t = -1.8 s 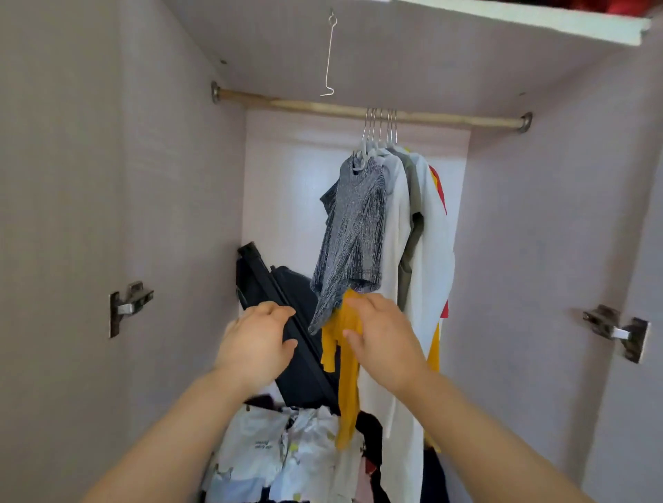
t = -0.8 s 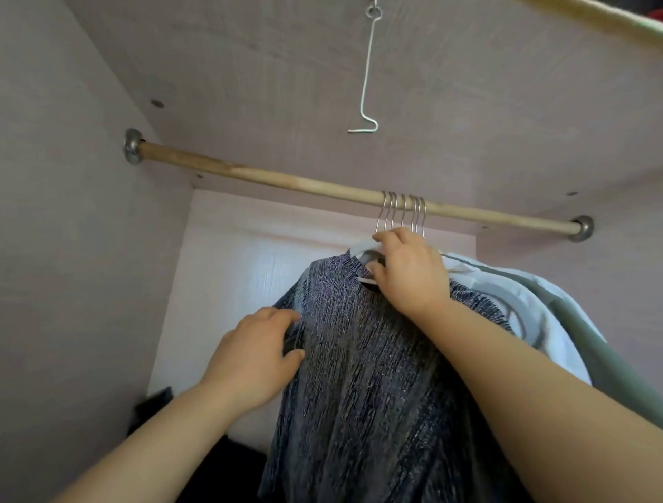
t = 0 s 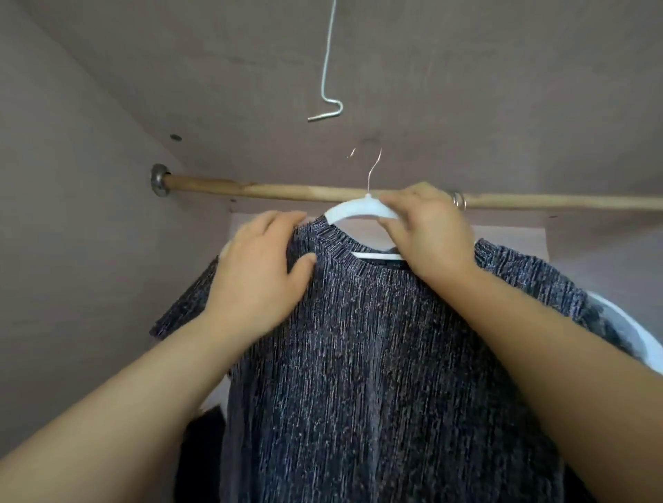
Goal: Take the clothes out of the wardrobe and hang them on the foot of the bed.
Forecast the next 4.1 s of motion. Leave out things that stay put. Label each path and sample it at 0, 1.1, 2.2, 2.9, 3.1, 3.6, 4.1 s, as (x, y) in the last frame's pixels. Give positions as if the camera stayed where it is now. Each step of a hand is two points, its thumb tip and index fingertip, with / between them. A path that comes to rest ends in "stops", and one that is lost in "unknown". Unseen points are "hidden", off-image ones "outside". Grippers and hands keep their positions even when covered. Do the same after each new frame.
right hand: (382, 212)/(375, 188) outside unknown

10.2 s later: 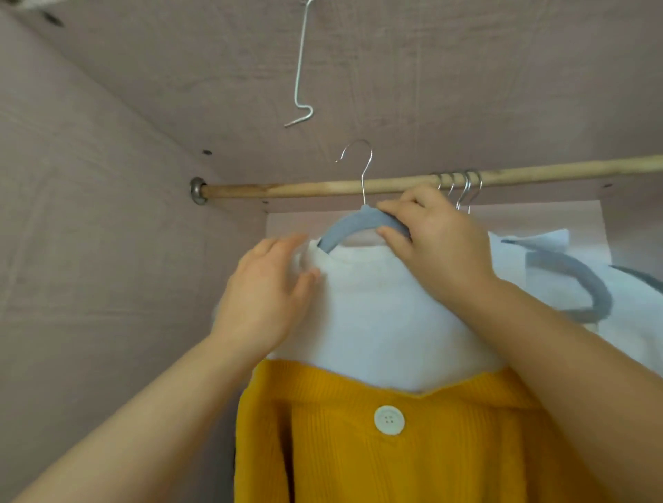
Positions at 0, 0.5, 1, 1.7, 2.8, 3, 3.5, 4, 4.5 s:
yellow and white buttoned sweater on a hanger: (399, 415) outside hidden hidden hidden hidden hidden hidden hidden
left hand: (315, 261)/(305, 221) outside unknown
right hand: (382, 224)/(377, 202) outside unknown

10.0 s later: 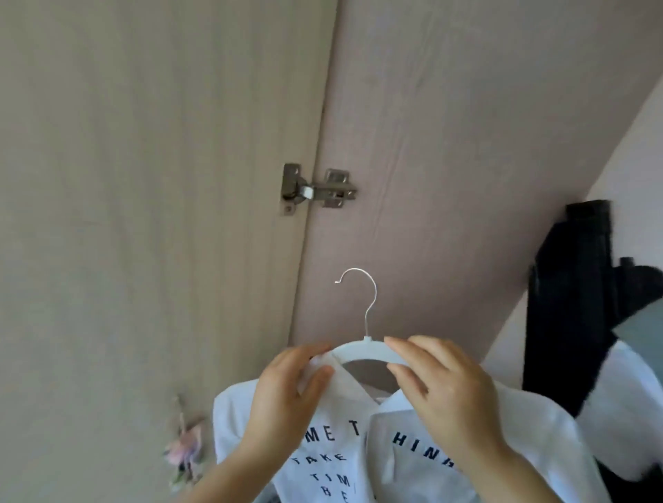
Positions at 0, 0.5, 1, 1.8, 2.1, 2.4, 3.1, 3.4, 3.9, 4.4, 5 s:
white shirt with black lettering on a hanger: (373, 451) outside outside hidden hidden hidden hidden hidden hidden hidden hidden
left hand: (329, 368)/(339, 352) outside unknown
right hand: (398, 357)/(387, 336) outside/(5, 482) unknown

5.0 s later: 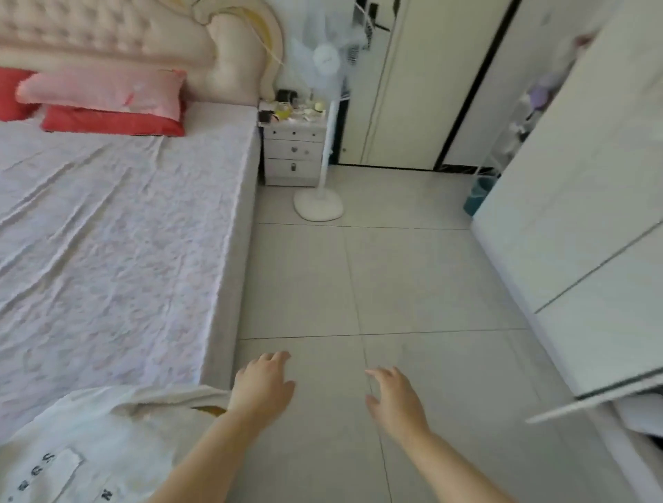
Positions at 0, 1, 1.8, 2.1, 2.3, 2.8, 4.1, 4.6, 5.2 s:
left hand: (294, 372)/(288, 343) outside outside outside unknown
right hand: (366, 389)/(364, 361) outside outside unknown

